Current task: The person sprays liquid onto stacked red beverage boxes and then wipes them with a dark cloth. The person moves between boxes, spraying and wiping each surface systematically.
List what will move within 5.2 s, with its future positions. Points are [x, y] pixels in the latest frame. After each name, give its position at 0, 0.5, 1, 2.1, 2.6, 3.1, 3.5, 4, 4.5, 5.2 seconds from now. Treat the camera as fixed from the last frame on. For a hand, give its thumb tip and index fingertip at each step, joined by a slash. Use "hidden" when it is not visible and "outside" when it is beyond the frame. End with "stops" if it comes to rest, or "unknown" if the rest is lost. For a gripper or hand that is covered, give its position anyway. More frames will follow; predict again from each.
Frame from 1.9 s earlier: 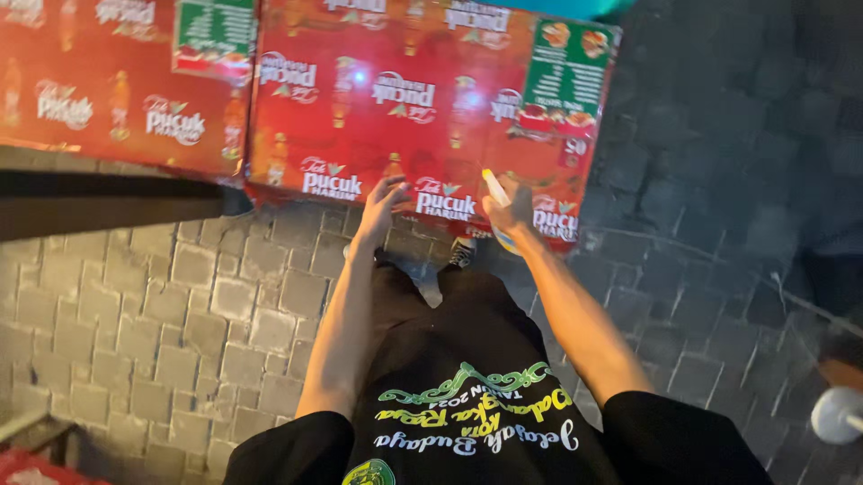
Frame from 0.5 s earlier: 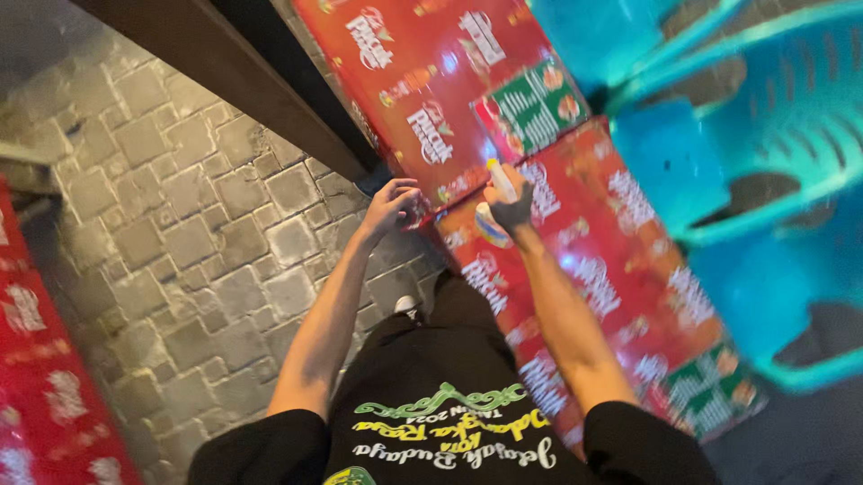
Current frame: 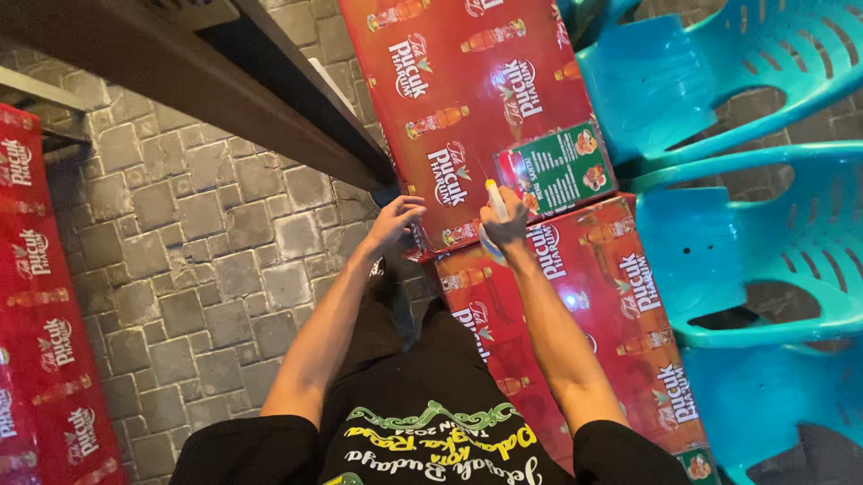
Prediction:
white spray bottle with yellow nozzle: [495, 226] [524, 216] [536, 202] [531, 208] [524, 214] [528, 219] [531, 227] [540, 230] [547, 232] [554, 234]
left hand: [425, 206]/[427, 197] [445, 173]/[452, 170] [462, 165]/[468, 164] [456, 159]/[467, 165] [472, 168]/[480, 168] [472, 178]/[478, 175] [480, 183]/[485, 180] [484, 186]/[489, 183] [487, 191]/[492, 189] [497, 190]/[502, 186]
right hand: [486, 203]/[490, 200] [525, 192]/[530, 182] [538, 181]/[541, 178] [524, 179]/[526, 168] [519, 177]/[518, 164] [525, 187]/[521, 172] [527, 197]/[526, 194] [544, 198]/[545, 189] [549, 204]/[552, 198] [557, 208]/[559, 204]

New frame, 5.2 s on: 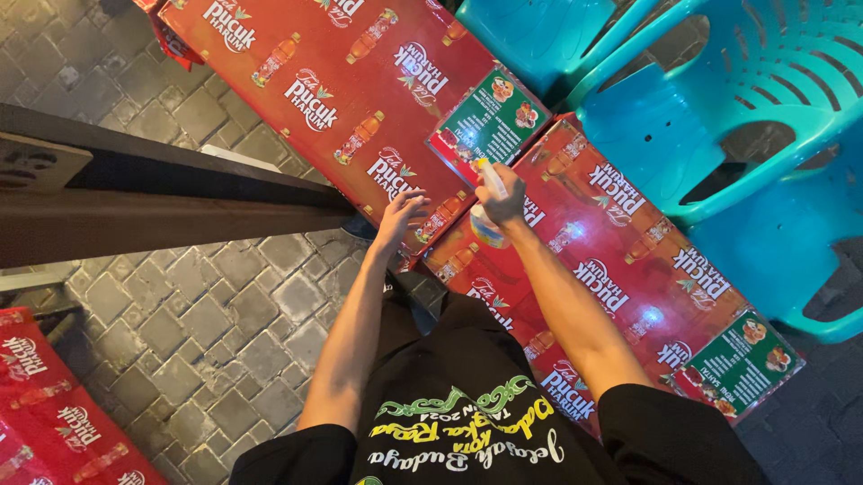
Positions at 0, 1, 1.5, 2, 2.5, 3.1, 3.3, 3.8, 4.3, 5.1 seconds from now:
white spray bottle with yellow nozzle: [489, 207] [510, 224] [525, 235] [545, 251] [562, 266] [573, 281] [574, 283] [597, 318] [590, 394] [528, 459]
left hand: [422, 191]/[428, 184] [431, 199]/[437, 193] [457, 202]/[463, 196] [481, 208]/[485, 202] [502, 212]/[505, 208] [518, 217]/[520, 214] [528, 220]/[530, 217] [562, 239]/[562, 236] [576, 290]/[577, 286] [554, 383]/[558, 377]
right hand: [481, 183]/[482, 178] [504, 200]/[505, 195] [520, 209]/[523, 205] [538, 226]/[542, 221] [556, 237]/[560, 235] [566, 254]/[569, 247] [573, 258]/[580, 254] [605, 288]/[607, 289] [615, 371]/[619, 376] [573, 458]/[585, 466]

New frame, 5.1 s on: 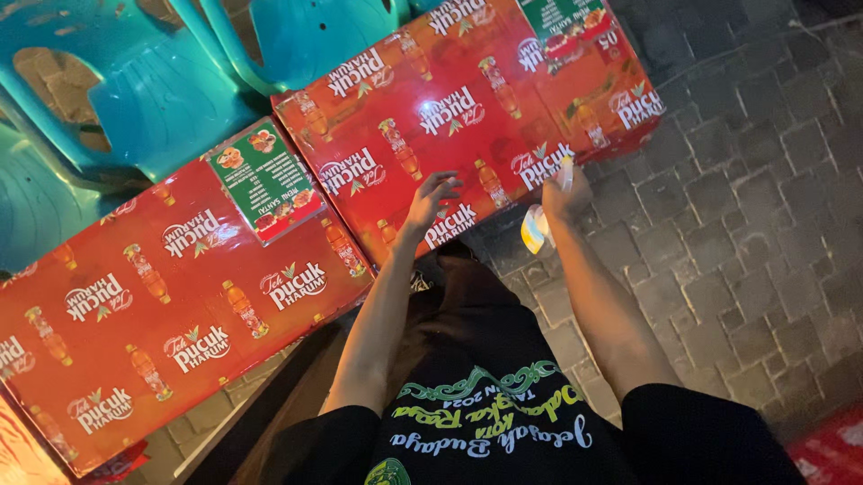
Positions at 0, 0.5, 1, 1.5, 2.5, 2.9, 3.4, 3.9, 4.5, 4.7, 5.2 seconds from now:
white spray bottle with yellow nozzle: [546, 213] [565, 240] [608, 254] [639, 270] [577, 217] [573, 209] [578, 214] [594, 213] [611, 217] stops
left hand: [457, 169]/[462, 163] [489, 201]/[493, 192] [556, 196]/[558, 192] [595, 201]/[594, 196] [514, 179]/[515, 175] [507, 179]/[508, 175] [512, 178]/[513, 174] [528, 178]/[530, 172] [546, 177]/[551, 172] stops
right hand: [551, 168]/[562, 158] [581, 196]/[592, 193] [625, 211]/[627, 212] [642, 226]/[643, 225] [557, 182]/[552, 168] [550, 183]/[553, 181] [554, 187]/[549, 174] [579, 185]/[579, 178] [598, 187]/[600, 180] stops

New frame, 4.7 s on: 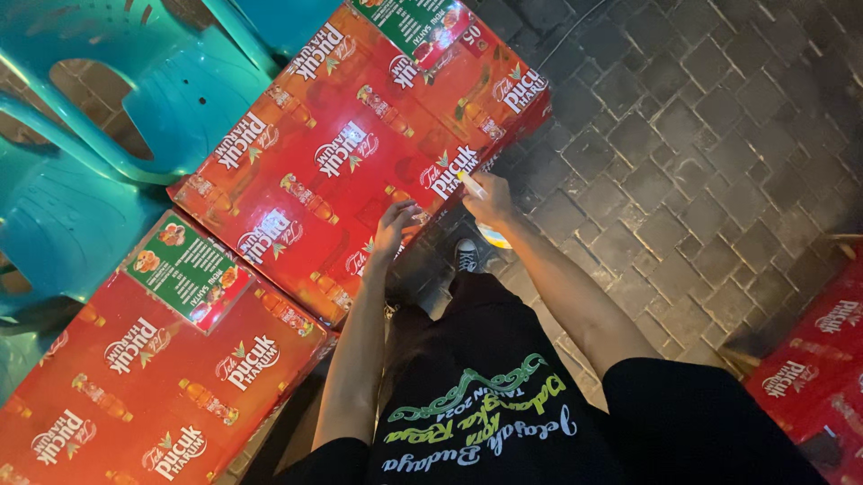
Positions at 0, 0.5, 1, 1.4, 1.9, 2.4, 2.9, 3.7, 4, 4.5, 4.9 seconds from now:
white spray bottle with yellow nozzle: [487, 217] [482, 216] [472, 218] [458, 229] [430, 233] [449, 226] [490, 232] [506, 227] [506, 224] [517, 213] [521, 206]
left hand: [412, 199]/[419, 191] [408, 199]/[415, 191] [406, 205]/[409, 197] [402, 211]/[404, 203] [389, 216]/[390, 208] [419, 214]/[419, 206] [456, 220]/[460, 216] [467, 217]/[471, 205] [468, 215]/[469, 203] [479, 205]/[478, 194] [485, 197]/[483, 187]
right hand: [463, 191]/[464, 185] [460, 189]/[462, 186] [449, 196]/[451, 194] [431, 210]/[425, 203] [409, 226]/[396, 214] [422, 209]/[420, 203] [467, 206]/[465, 196] [486, 197]/[486, 192] [485, 197]/[481, 184] [498, 186]/[494, 175] [503, 179]/[500, 166]

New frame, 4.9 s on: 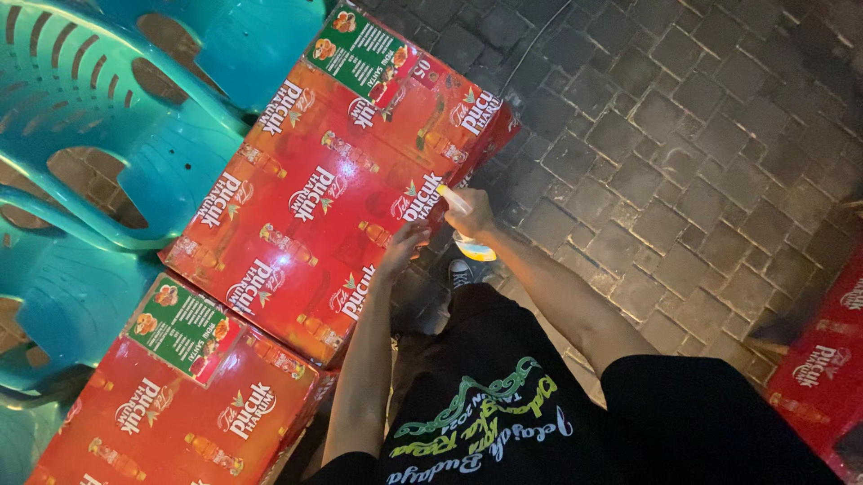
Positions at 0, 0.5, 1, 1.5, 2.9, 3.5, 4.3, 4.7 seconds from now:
white spray bottle with yellow nozzle: [467, 230] [448, 234] [466, 242] [502, 296] outside outside outside outside
dark cloth: [860, 457] [860, 457] [860, 457] [860, 457] [860, 457] [848, 468] outside outside
left hand: [431, 226]/[432, 215] [435, 237]/[417, 205] [469, 247]/[460, 223] [499, 301]/[507, 274] outside outside outside outside
right hand: [443, 207]/[440, 195] [425, 218]/[426, 198] [454, 224]/[465, 213] [514, 295]/[525, 279] outside outside outside outside

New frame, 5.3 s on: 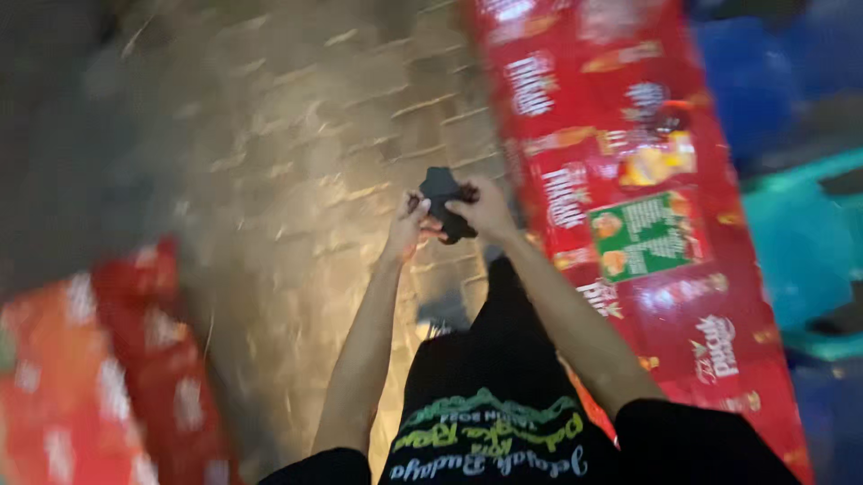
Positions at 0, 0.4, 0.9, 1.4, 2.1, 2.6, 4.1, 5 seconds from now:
dark cloth: [446, 203] [302, 265] [223, 304] [179, 317] [142, 324] [118, 302] [113, 425] [108, 423]
left hand: [431, 195]/[428, 192] [265, 300]/[258, 299] [165, 316]/[171, 313] [72, 353]/[74, 350] [70, 369]/[71, 369] [69, 360]/[49, 375] [101, 436]/[93, 451] [106, 439]/[95, 467]
right hand: [446, 202]/[457, 181] [286, 281]/[282, 263] [179, 300]/[139, 314] [116, 322]/[104, 326] [53, 299]/[56, 304] [49, 312]/[33, 297] [109, 443]/[71, 459] [101, 449]/[63, 461]

